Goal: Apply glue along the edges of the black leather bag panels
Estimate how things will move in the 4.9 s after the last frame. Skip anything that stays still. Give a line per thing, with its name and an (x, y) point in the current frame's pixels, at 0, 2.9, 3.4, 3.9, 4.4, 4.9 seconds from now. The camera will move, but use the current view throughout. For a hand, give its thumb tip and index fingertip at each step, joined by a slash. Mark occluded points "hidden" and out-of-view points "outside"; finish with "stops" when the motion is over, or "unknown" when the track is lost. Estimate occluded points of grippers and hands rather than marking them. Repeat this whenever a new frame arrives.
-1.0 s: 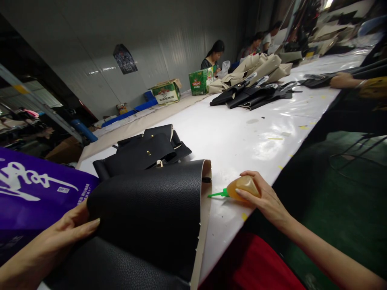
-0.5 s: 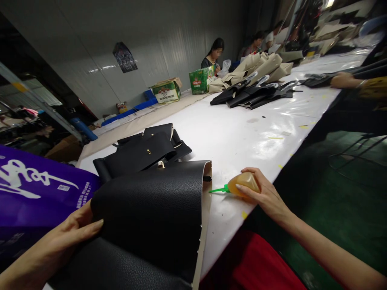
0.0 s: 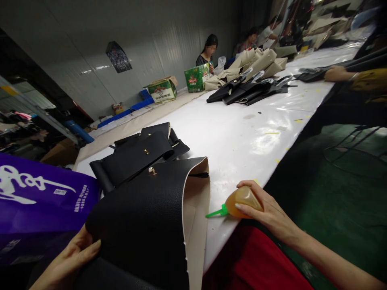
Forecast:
amber glue bottle with green nozzle: (242, 202) (234, 175) (235, 177) (239, 202) (239, 193) (242, 216)
black leather bag with flap and gold clasp: (148, 226) hidden hidden (157, 223) (159, 225) (158, 228)
right hand: (237, 200)/(239, 188) (229, 174)/(232, 165) (231, 176)/(234, 168) (235, 200)/(235, 188) (235, 193)/(239, 183) (236, 217)/(237, 202)

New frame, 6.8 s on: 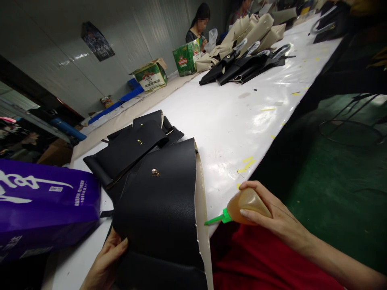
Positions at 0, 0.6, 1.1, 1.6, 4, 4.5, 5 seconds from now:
amber glue bottle with green nozzle: (247, 207) (248, 223) (249, 227) (251, 223) hidden hidden (351, 171)
black leather bag with flap and gold clasp: (160, 213) (160, 213) (161, 214) (161, 215) (118, 167) outside (153, 193)
left hand: (126, 232)/(125, 210) (128, 233)/(126, 210) (128, 232)/(127, 210) (128, 232)/(123, 210) outside unknown
right hand: (242, 210)/(241, 194) (241, 222)/(238, 203) (242, 228)/(238, 207) (247, 229)/(243, 208) unknown

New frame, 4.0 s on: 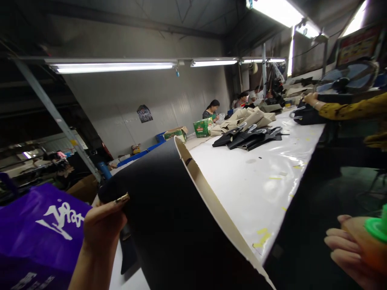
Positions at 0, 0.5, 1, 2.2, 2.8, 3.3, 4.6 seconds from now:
amber glue bottle with green nozzle: hidden hidden (352, 265) (258, 242) (259, 255) (262, 259) (269, 286)
black leather bag with flap and gold clasp: (169, 222) (154, 152) (175, 251) (182, 255) (181, 256) (182, 257) hidden
left hand: (122, 201)/(116, 187) (105, 136)/(104, 121) (151, 262)/(149, 244) (159, 252)/(156, 233) (158, 251)/(155, 229) (158, 251)/(154, 231) unknown

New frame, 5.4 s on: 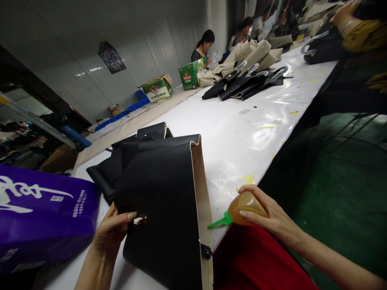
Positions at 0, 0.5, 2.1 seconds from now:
amber glue bottle with green nozzle: (246, 209) (242, 192) (334, 119)
black leather bag with flap and gold clasp: (164, 209) (164, 207) (131, 195)
left hand: (137, 213)/(133, 192) (138, 211)/(133, 193) (8, 161)/outside
right hand: (242, 209)/(240, 195) (238, 194)/(239, 182) (343, 122)/(327, 116)

